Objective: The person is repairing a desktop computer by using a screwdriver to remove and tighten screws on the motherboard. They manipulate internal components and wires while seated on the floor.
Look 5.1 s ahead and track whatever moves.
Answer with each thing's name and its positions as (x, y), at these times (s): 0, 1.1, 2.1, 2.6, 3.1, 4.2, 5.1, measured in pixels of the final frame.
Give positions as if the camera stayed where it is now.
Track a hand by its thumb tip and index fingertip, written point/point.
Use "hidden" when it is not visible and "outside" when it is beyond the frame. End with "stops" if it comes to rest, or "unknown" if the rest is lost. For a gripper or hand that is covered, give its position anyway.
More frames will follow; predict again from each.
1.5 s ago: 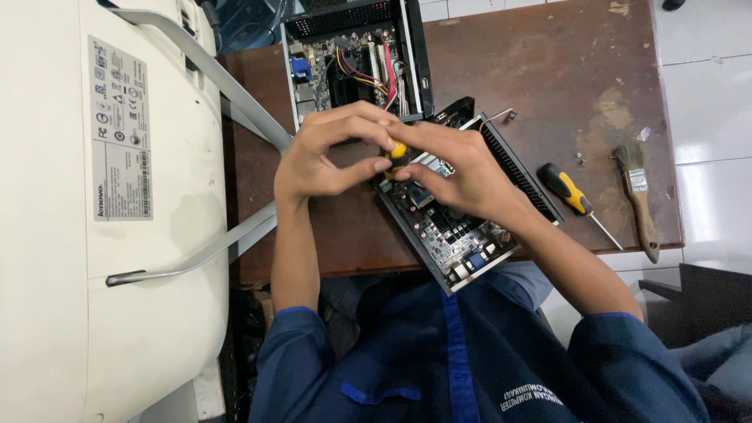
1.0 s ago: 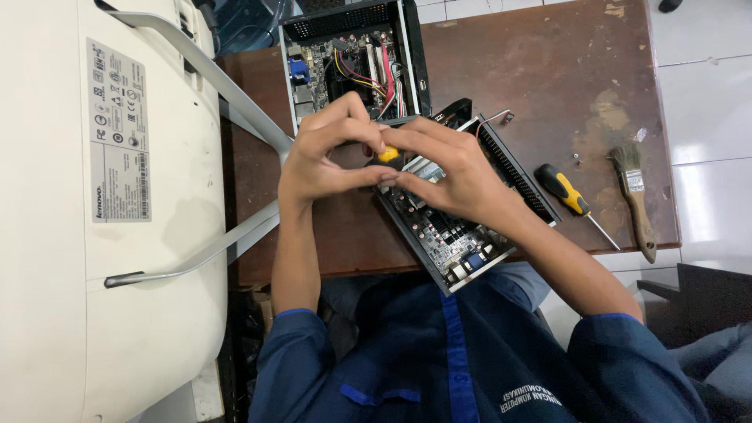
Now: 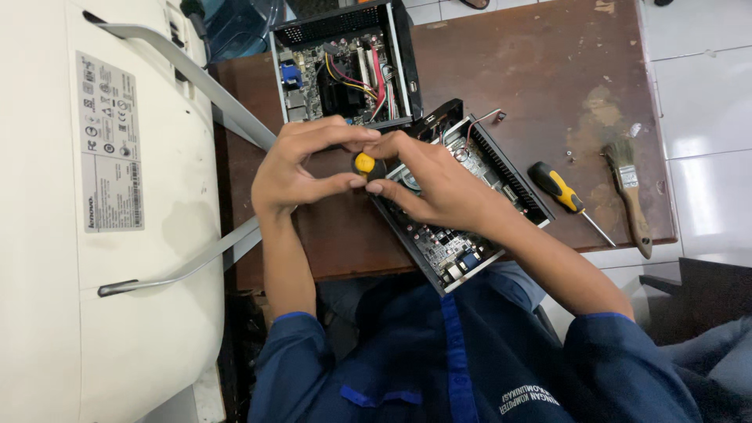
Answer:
left hand: (369, 180)/(373, 140) (360, 185)/(355, 143) (371, 185)/(359, 170) (366, 187)/(364, 174) (374, 191)/(360, 169) (372, 189)/(362, 163) (369, 182)/(365, 163)
right hand: (372, 184)/(369, 155) (368, 185)/(361, 142) (363, 192)/(359, 161) (363, 195)/(353, 159) (365, 194)/(355, 161) (364, 196)/(364, 158) (373, 184)/(364, 153)

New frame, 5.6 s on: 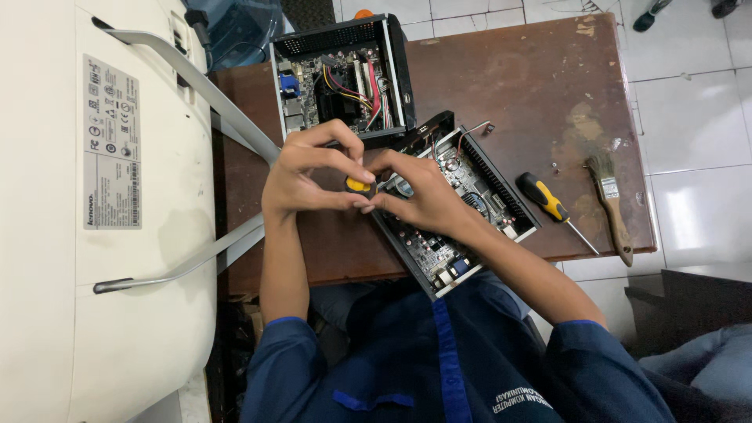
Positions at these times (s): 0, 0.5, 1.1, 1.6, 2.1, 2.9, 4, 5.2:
left hand: (374, 201)/(367, 181) (372, 198)/(365, 174) (375, 200)/(365, 179) (372, 192)/(363, 173) (369, 200)/(368, 182) (372, 198)/(373, 176) (385, 202)/(385, 162) (387, 207)/(386, 177)
right hand: (358, 204)/(361, 173) (369, 197)/(362, 174) (368, 198)/(364, 173) (370, 193)/(360, 167) (366, 195)/(359, 172) (368, 191)/(368, 181) (374, 193)/(370, 175) (371, 204)/(370, 186)

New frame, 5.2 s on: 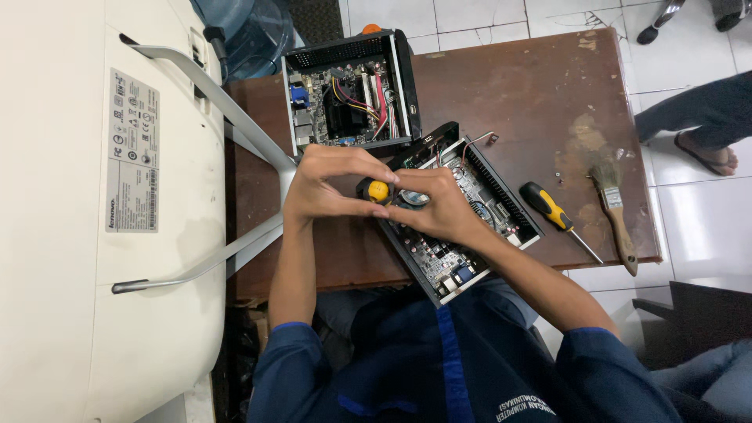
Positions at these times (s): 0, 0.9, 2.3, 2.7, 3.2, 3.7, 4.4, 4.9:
long yellow and black screwdriver: (376, 190) (599, 170) (616, 103) (613, 90) (680, 137) (691, 204) (675, 223) (642, 228)
left hand: (392, 213)/(392, 183) (415, 168)/(424, 153) (434, 151)/(427, 113) (429, 163)/(440, 151) (430, 166)/(449, 148) (438, 168)/(458, 149) (452, 176)/(465, 159) (447, 172)/(459, 156)
right hand: (376, 210)/(376, 192) (587, 189)/(608, 145) (619, 92)/(622, 92) (622, 76)/(634, 69) (689, 137)/(716, 122) (696, 202)/(727, 196) (673, 225)/(707, 224) (644, 230)/(674, 233)

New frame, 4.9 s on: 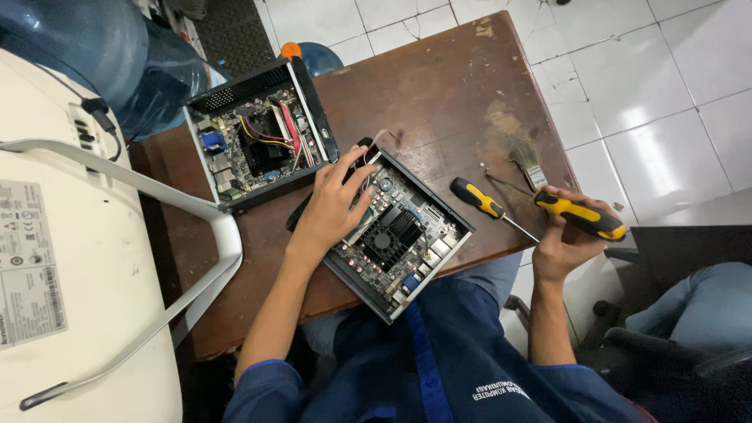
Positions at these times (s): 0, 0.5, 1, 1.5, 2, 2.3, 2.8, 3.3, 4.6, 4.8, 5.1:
long yellow and black screwdriver: (559, 206) (564, 206) (572, 202) (584, 195) (588, 199) (592, 200) (595, 199) (602, 200) (612, 216) (617, 217) (618, 222)
left hand: (370, 189)/(378, 170) (367, 186)/(370, 174) (366, 187)/(371, 171) (368, 186)/(372, 171) (368, 186)/(372, 172) (368, 187)/(373, 172) (368, 186)/(373, 171) (426, 184)/(433, 171) (475, 178)/(490, 179) (472, 174)/(497, 174) (491, 181)/(507, 176)
right hand: (562, 208)/(587, 205) (563, 207)/(593, 207) (578, 203)/(605, 202) (591, 201)/(617, 192) (597, 205)/(623, 196) (599, 204)/(625, 198) (604, 207)/(629, 198) (612, 206)/(637, 196) (621, 223)/(644, 212) (627, 225)/(649, 213) (635, 232)/(655, 219)

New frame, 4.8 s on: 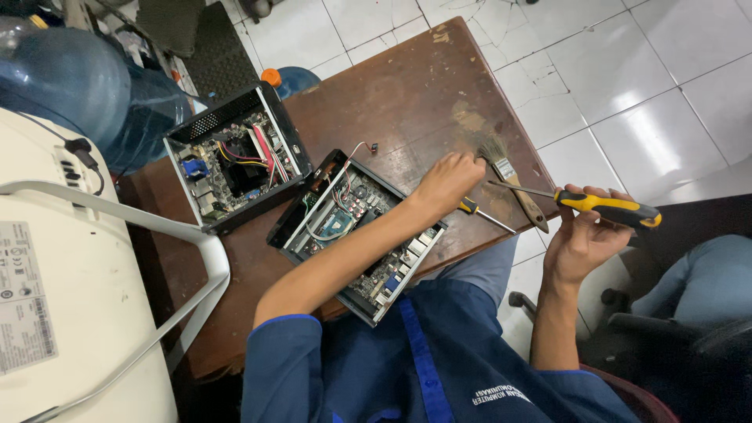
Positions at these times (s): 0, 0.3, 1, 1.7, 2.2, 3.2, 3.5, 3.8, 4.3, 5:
long yellow and black screwdriver: (584, 203) (584, 208) (546, 212) (540, 211) (529, 196) (441, 174) (425, 176) (415, 185) (414, 192) (387, 180)
left hand: (448, 177)/(471, 174) (461, 181)/(475, 174) (431, 205)/(438, 197) (430, 214)/(435, 195) (348, 179)/(346, 157) (340, 210)/(343, 203) (344, 210)/(343, 203) (352, 212)/(346, 203) (350, 215)/(346, 203) (343, 219)/(347, 204)
right hand: (593, 210)/(615, 196) (600, 216)/(620, 201) (564, 222)/(582, 203) (557, 220)/(572, 200) (547, 206)/(562, 185) (449, 180)/(469, 153) (420, 183)/(447, 157) (403, 191)/(431, 169) (397, 198)/(424, 181) (371, 184)/(383, 164)

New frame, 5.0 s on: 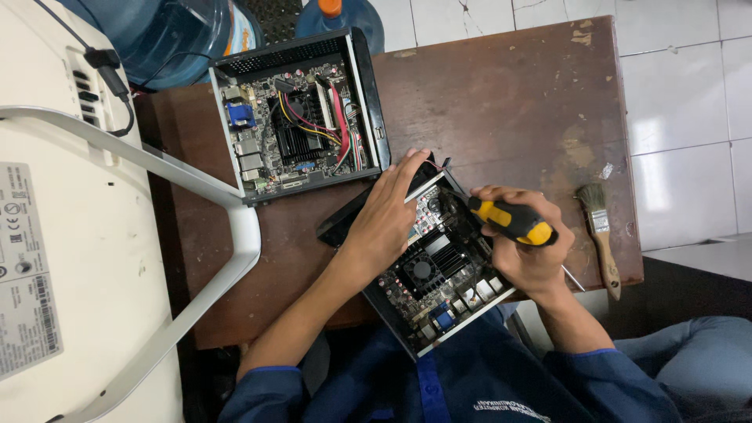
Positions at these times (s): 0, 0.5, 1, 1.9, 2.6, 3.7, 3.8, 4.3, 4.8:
long yellow and black screwdriver: (499, 216) (494, 209) (489, 204) (480, 180) (486, 191) (463, 176) (466, 175) (470, 172) (462, 174)
open mini PC case with black fan: (430, 261) (431, 262) (431, 262) (432, 278) stops
left hand: (404, 222)/(413, 205) (405, 223)/(412, 207) (404, 226)/(412, 207) (476, 234)/(480, 169) (498, 205)/(505, 198) (462, 188)/(461, 180) (460, 192)/(464, 176) (474, 195)/(478, 163) (480, 198)/(487, 174)
right hand: (473, 211)/(504, 197) (482, 197)/(496, 185) (485, 196)/(497, 181) (457, 195)/(492, 181) (469, 195)/(497, 147) (475, 177)/(465, 141) (466, 177)/(466, 154) (474, 179)/(483, 145) (461, 192)/(482, 160)

